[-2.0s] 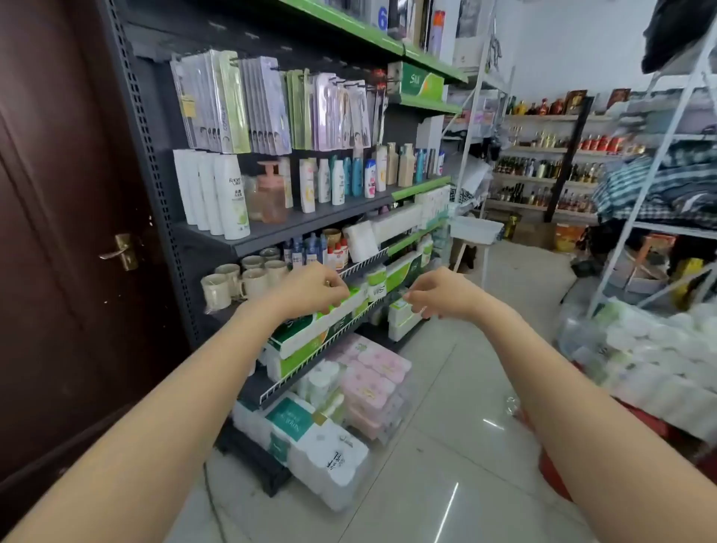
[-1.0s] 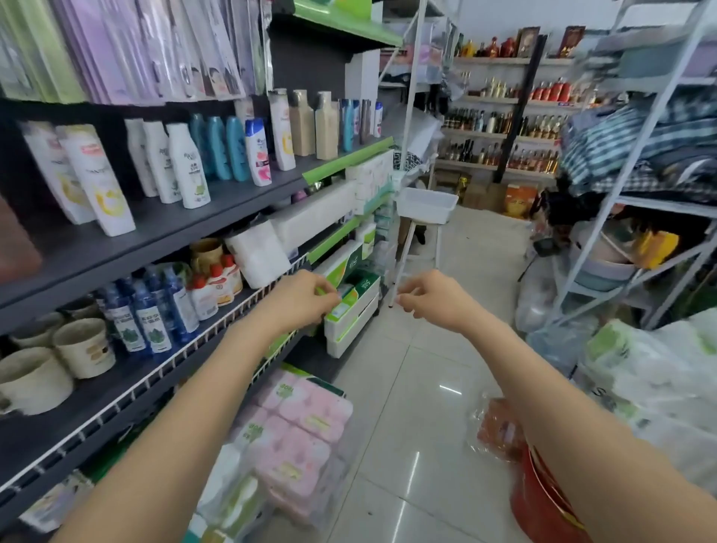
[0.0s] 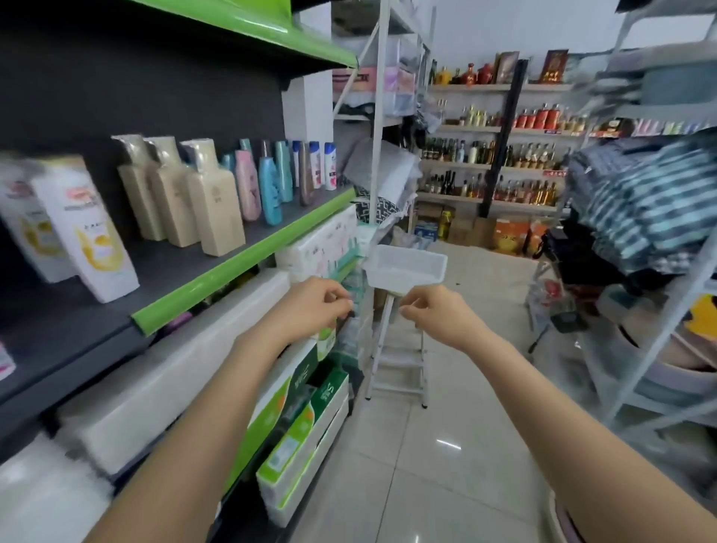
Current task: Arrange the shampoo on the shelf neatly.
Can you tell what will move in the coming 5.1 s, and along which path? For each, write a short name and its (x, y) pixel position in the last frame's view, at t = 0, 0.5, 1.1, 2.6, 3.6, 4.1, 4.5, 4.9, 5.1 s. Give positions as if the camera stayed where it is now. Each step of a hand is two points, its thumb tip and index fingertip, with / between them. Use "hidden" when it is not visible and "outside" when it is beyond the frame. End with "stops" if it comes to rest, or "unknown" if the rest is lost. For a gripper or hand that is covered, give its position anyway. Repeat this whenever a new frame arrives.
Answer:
white Head & Shoulders shampoo bottle with blue cap: (330, 167) (330, 167) (330, 167) (336, 159) (344, 146) stops
left hand: (349, 302)/(354, 302) (385, 214)/(384, 216) (361, 172)/(361, 174) (336, 163)/(330, 160) (349, 158)/(341, 147) (348, 162)/(336, 146) (345, 166)/(334, 151) (341, 162)/(339, 140) (341, 165)/(335, 146)
right hand: (402, 305)/(398, 308) (412, 218)/(410, 223) (375, 176)/(372, 178) (335, 143)/(330, 143) (342, 140)/(335, 144) (345, 139)/(339, 140) (345, 142)/(339, 139) (343, 141)/(337, 143) (342, 140)/(339, 146)

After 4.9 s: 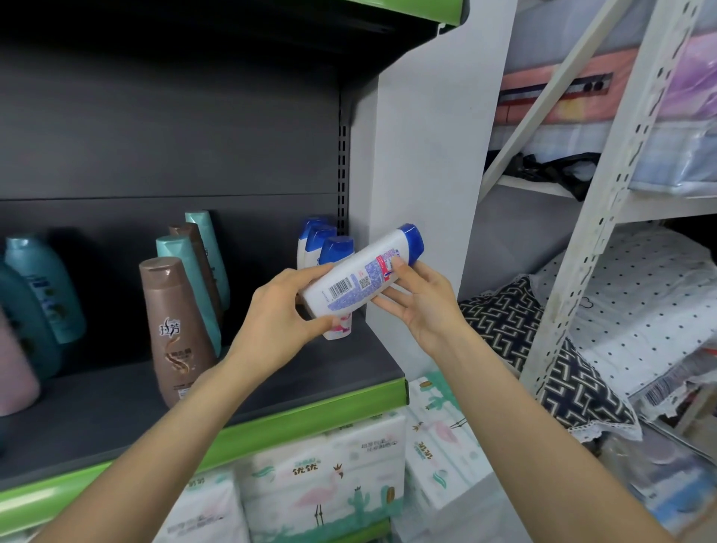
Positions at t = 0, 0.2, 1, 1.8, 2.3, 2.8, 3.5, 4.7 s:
white Head & Shoulders shampoo bottle with blue cap: (363, 274) (368, 282) (351, 286) (346, 299) (342, 300) (343, 300) (323, 307) (323, 307)
white Head & Shoulders shampoo bottle with blue cap: (335, 260) (335, 260) (335, 260) (335, 260) (335, 260) (324, 277) (291, 263) (296, 319)
left hand: (339, 321)/(338, 259) (341, 326)/(344, 270) (346, 303)/(339, 249) (343, 273)/(343, 241) (316, 246)/(322, 229) (332, 261)/(322, 243) (294, 228)/(286, 199) (284, 352)/(280, 279)
right hand: (390, 258)/(382, 256) (384, 254)/(380, 265) (357, 266)/(354, 242) (355, 272)/(354, 247) (354, 264)/(350, 246) (355, 267)/(350, 248) (303, 244)/(302, 215) (284, 287)/(309, 267)

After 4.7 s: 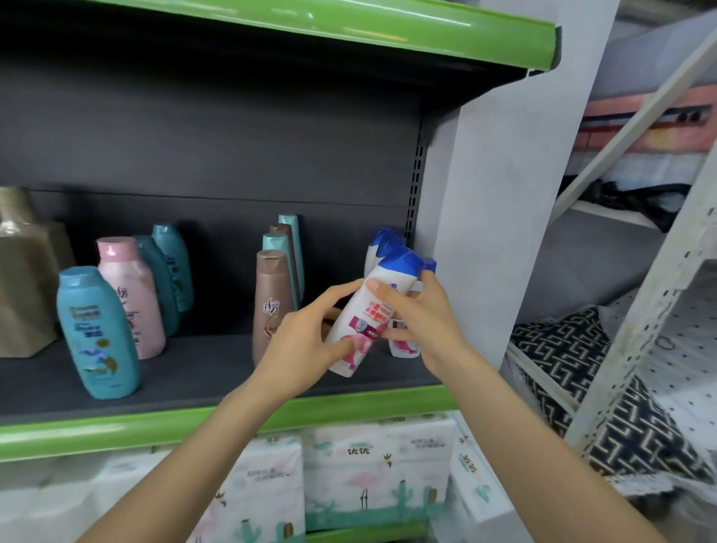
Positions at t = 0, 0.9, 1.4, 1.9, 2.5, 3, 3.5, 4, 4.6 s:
white Head & Shoulders shampoo bottle with blue cap: (410, 319) (410, 319) (410, 319) (410, 319) (410, 319) (410, 319) (407, 300) (408, 297) (402, 289)
white Head & Shoulders shampoo bottle with blue cap: (373, 312) (233, 347) (210, 364) (233, 371) (309, 290) (345, 253) (375, 267) (385, 273) (387, 267)
left hand: (362, 338)/(366, 276) (305, 368)/(303, 316) (284, 379)/(285, 317) (306, 386)/(315, 328) (371, 314)/(369, 259) (375, 261)/(363, 225) (380, 278)/(369, 256) (387, 279)/(383, 262) (373, 250)/(379, 246)
right hand: (367, 283)/(387, 270) (361, 294)/(360, 284) (354, 308)/(354, 290) (368, 303)/(369, 304) (398, 254)/(398, 239) (415, 239)/(416, 229) (416, 263)/(415, 253) (417, 263)/(419, 251) (429, 244)/(423, 241)

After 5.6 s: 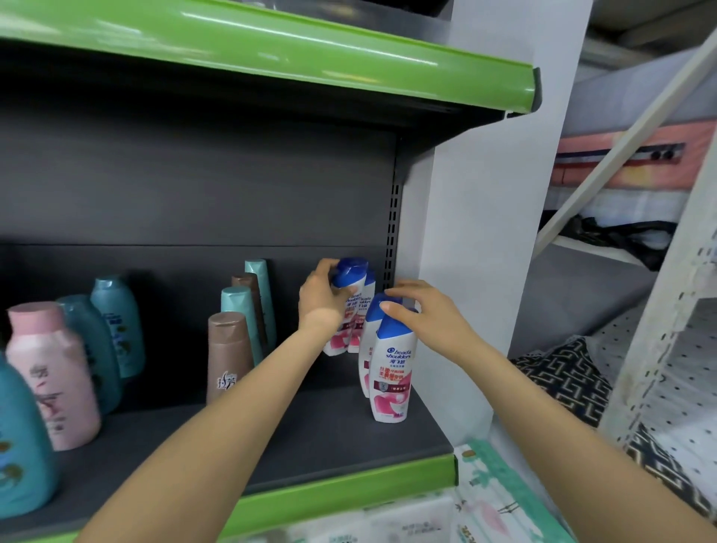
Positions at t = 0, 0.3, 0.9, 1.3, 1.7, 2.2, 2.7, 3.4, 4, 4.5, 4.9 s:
white Head & Shoulders shampoo bottle with blue cap: (344, 306) (314, 319) (179, 463) (137, 532) (130, 505) (123, 532) (168, 498) (281, 398) (336, 275) (361, 293) (365, 309)
left hand: (350, 286)/(343, 266) (343, 281)/(329, 258) (320, 307)/(309, 280) (290, 374)/(309, 343) (287, 434)/(293, 368) (260, 475)/(266, 397) (257, 466)/(254, 397) (328, 372)/(327, 331) (335, 292)/(331, 256) (352, 285)/(348, 272) (359, 303)/(356, 293)
right hand: (382, 300)/(382, 287) (367, 291)/(366, 262) (277, 379)/(320, 311) (294, 379)/(321, 334) (284, 375)/(301, 345) (326, 361)/(316, 357) (333, 369)/(328, 365) (345, 327)/(336, 323) (357, 253)/(362, 228) (371, 268)/(370, 255) (377, 287)/(373, 280)

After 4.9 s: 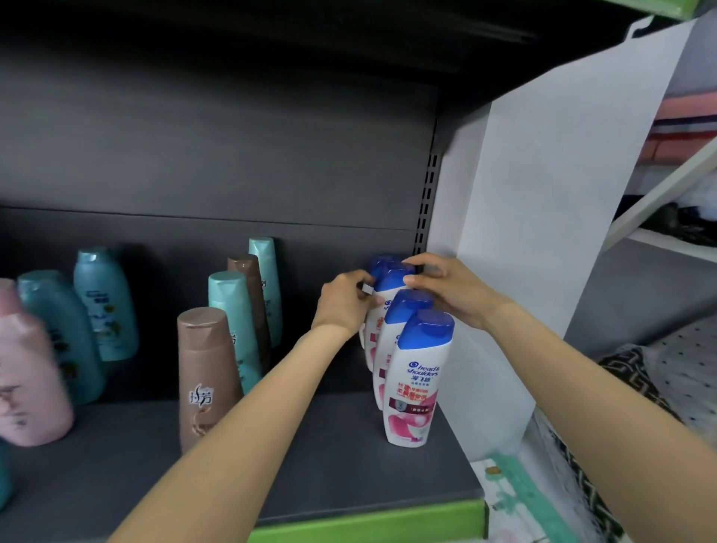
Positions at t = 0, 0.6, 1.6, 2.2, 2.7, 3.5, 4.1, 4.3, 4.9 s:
white Head & Shoulders shampoo bottle with blue cap: (378, 274) (378, 274) (428, 281) (535, 421) outside outside outside outside outside
left hand: (378, 297)/(375, 285) (385, 279)/(391, 266) (383, 265)/(383, 246) (492, 353)/(490, 303) outside/(460, 474) outside outside/(377, 535) outside/(383, 507) outside/(455, 498)
right hand: (401, 280)/(397, 271) (403, 252)/(395, 240) (433, 259)/(435, 249) (539, 268)/(541, 248) (553, 396)/(533, 365) (446, 522)/(453, 465) (482, 496)/(447, 476) (468, 516)/(450, 466) (501, 502)/(495, 466)

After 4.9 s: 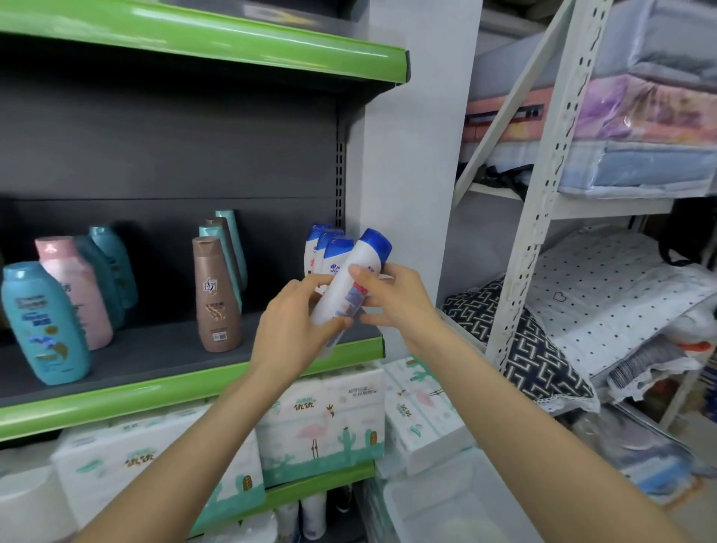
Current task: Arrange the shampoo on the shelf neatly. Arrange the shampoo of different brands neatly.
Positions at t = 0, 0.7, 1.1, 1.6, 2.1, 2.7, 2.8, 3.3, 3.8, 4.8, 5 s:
white Head & Shoulders shampoo bottle with blue cap: (350, 291) (354, 294) (309, 265) (285, 229) (293, 257) (301, 252) stops
left hand: (348, 316)/(336, 278) (364, 296)/(351, 246) (318, 245)/(304, 212) (286, 217)/(270, 199) (287, 247)/(283, 234) (302, 231)/(300, 217) (303, 230)/(302, 217) (304, 224)/(304, 214) (306, 210)/(304, 209) (198, 271)/(195, 245) (186, 278)/(195, 247)
right hand: (349, 268)/(356, 271) (361, 258)/(358, 245) (323, 229)/(324, 220) (321, 216)/(318, 210) (318, 223)/(318, 219) (318, 224)/(318, 219) (318, 224)/(318, 219) (317, 224)/(318, 219) (321, 218)/(317, 214) (214, 277)/(221, 250) (203, 278)/(211, 263)

